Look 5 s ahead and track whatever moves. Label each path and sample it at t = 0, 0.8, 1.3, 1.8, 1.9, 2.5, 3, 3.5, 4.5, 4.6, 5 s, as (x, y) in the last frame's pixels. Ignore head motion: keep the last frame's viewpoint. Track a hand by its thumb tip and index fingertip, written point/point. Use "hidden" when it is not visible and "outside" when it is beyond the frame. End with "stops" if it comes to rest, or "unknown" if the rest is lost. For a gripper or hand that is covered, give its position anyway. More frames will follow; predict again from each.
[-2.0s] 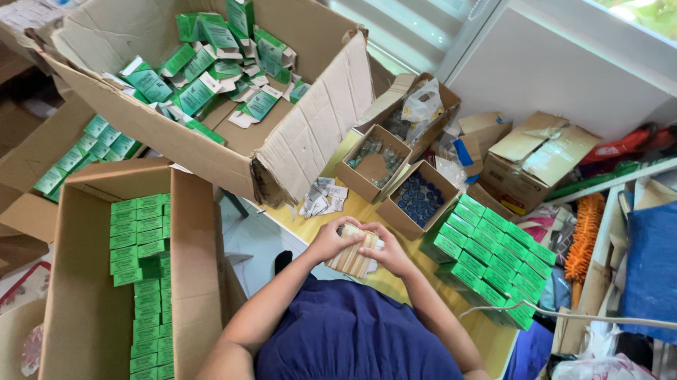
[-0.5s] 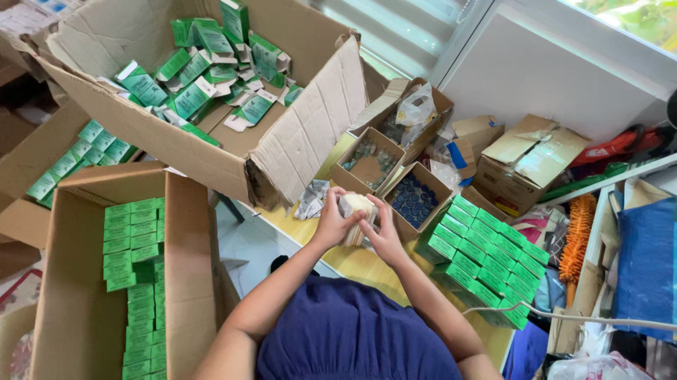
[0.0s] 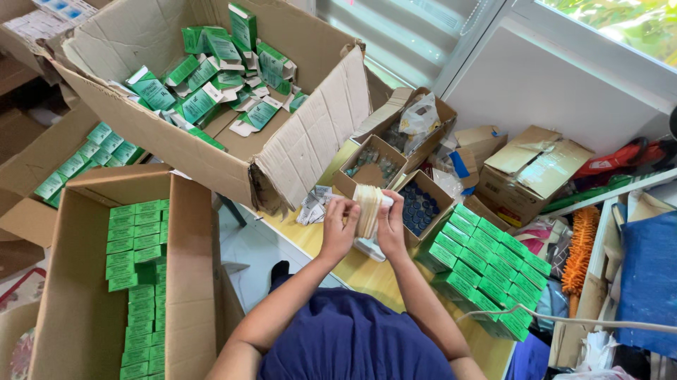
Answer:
stack of white plastic trays: (366, 211) (372, 222) (371, 226) (382, 273) (401, 277) stops
single white plastic tray: hidden hidden hidden (330, 195) (328, 198) (342, 213) (322, 195) (330, 183) (377, 205) (362, 210) (307, 229)
small glass ampoule: hidden hidden hidden hidden hidden hidden hidden hidden (383, 211) (370, 215) (315, 232)
left hand: (359, 208)/(355, 204) (360, 218)/(361, 213) (357, 216)/(358, 213) (312, 185)/(315, 177) (306, 186)/(318, 179) (331, 219)/(333, 195) (315, 181)/(333, 184) (317, 170)/(333, 171) (385, 213)/(384, 191) (371, 218)/(366, 198) (315, 238)/(310, 217)
right hand: (385, 204)/(383, 194) (375, 214)/(387, 203) (367, 223)/(380, 214) (382, 284)/(381, 269) (382, 292)/(376, 277) (354, 228)/(351, 218) (391, 165)/(392, 159) (387, 165)/(391, 163) (404, 194)/(407, 182) (414, 194)/(417, 184) (425, 200)/(425, 205)

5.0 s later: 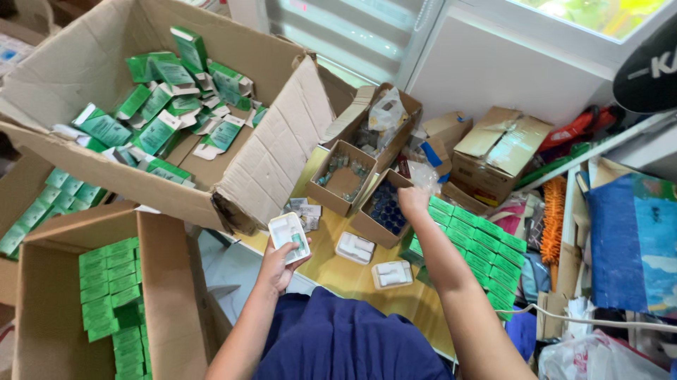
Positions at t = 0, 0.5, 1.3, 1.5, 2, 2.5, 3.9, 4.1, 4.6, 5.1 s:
stack of white plastic trays: (354, 248) (354, 248) (354, 248) (354, 248) (354, 248) (340, 234) (349, 212) (352, 210) (366, 241) (359, 241)
single white plastic tray: (289, 237) (314, 209) (350, 195) (350, 197) (302, 198) (292, 210) (326, 194) (320, 200) (265, 210) (260, 225)
small glass ampoule: (297, 240) (322, 213) (358, 207) (357, 208) (311, 203) (301, 213) hidden hidden (275, 212) (269, 226)
glass vial with blue cap: hidden hidden (348, 198) (344, 203) (298, 206) (287, 214) (324, 204) (307, 207) (262, 215) (256, 230)
left hand: (298, 246)/(291, 225) (297, 200)/(314, 196) (338, 189)/(351, 178) (350, 210)/(350, 182) (302, 218)/(301, 190) (295, 222)/(281, 195) (343, 209)/(342, 211) (329, 204)/(336, 201) (276, 221)/(268, 197) (267, 231)/(263, 211)
right hand: (403, 191)/(404, 196) (407, 189)/(410, 184) (351, 196)/(350, 185) (342, 191)/(349, 184) (356, 241)/(354, 226) (347, 238)/(342, 219) (346, 204)/(348, 185) (351, 200)/(352, 184) (334, 247)/(331, 228) (311, 215)/(310, 210)

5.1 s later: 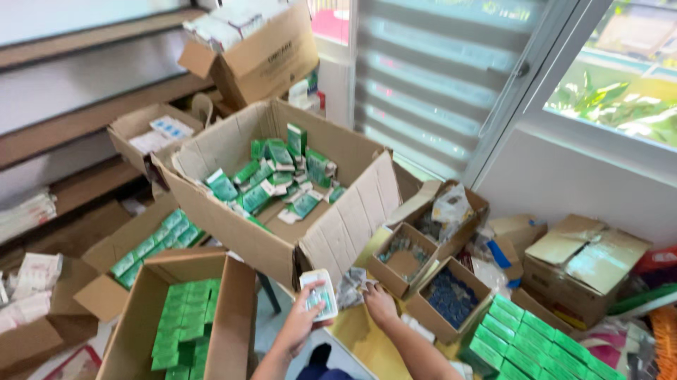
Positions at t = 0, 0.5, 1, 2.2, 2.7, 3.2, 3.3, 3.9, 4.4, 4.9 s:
single white plastic tray: (318, 294) (360, 247) (392, 228) (424, 250) (419, 226) (420, 236) (431, 250) (467, 315) (487, 328) (474, 328)
small glass ampoule: (326, 298) (366, 254) hidden hidden hidden hidden hidden hidden hidden hidden
glass vial with blue cap: (314, 299) (357, 254) hidden hidden hidden (414, 240) (423, 252) (459, 317) hidden hidden
folded paper leaflet: (366, 287) (391, 230) (394, 229) (427, 251) (420, 230) (426, 236) (437, 250) (475, 317) (490, 328) (479, 330)
green ceftriaxone carton: (320, 166) (320, 166) (320, 166) (310, 165) (338, 140) (395, 200) (405, 216) (409, 319) (403, 368) (412, 325)
left hand: (324, 302)/(324, 282) (354, 241)/(341, 225) (387, 227)/(388, 213) (318, 169)/(324, 161) (335, 144)/(330, 132) (388, 187)/(396, 170) (401, 201)/(406, 179) (441, 279)/(438, 268) (422, 349)/(415, 327) (417, 320)/(415, 301)
right hand: (365, 296)/(364, 291) (401, 227)/(397, 220) (397, 225)/(405, 202) (425, 243)/(440, 239) (419, 223)/(433, 209) (416, 234)/(432, 197) (426, 245)/(440, 205) (463, 316)/(478, 269) (488, 323)/(497, 299) (475, 322)/(476, 299)

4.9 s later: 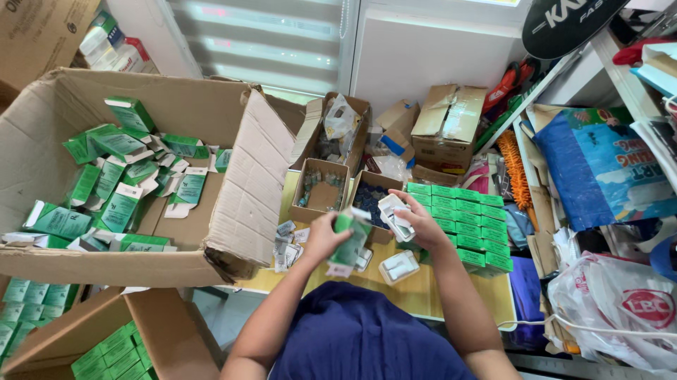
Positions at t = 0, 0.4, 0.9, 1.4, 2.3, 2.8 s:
single white plastic tray: (397, 216) (385, 205) (382, 192) (392, 200) (385, 201) (394, 207)
glass vial with blue cap: hidden hidden (374, 195) (383, 203) (377, 205) (386, 212)
folded paper leaflet: (401, 215) (390, 204) (385, 186) (397, 194) (390, 191) (398, 199)
green ceftriaxone carton: (348, 241) (349, 206) (335, 209) (324, 209) (327, 215) (331, 210)
left hand: (351, 233)/(342, 218) (334, 193)/(340, 179) (322, 179)/(351, 186) (321, 174)/(355, 188) (324, 173)/(345, 165) (329, 163)/(349, 170)
right hand: (396, 211)/(390, 191) (386, 201)/(381, 173) (376, 193)/(357, 168) (386, 202)/(361, 186) (386, 200)/(364, 185) (392, 207)/(370, 196)

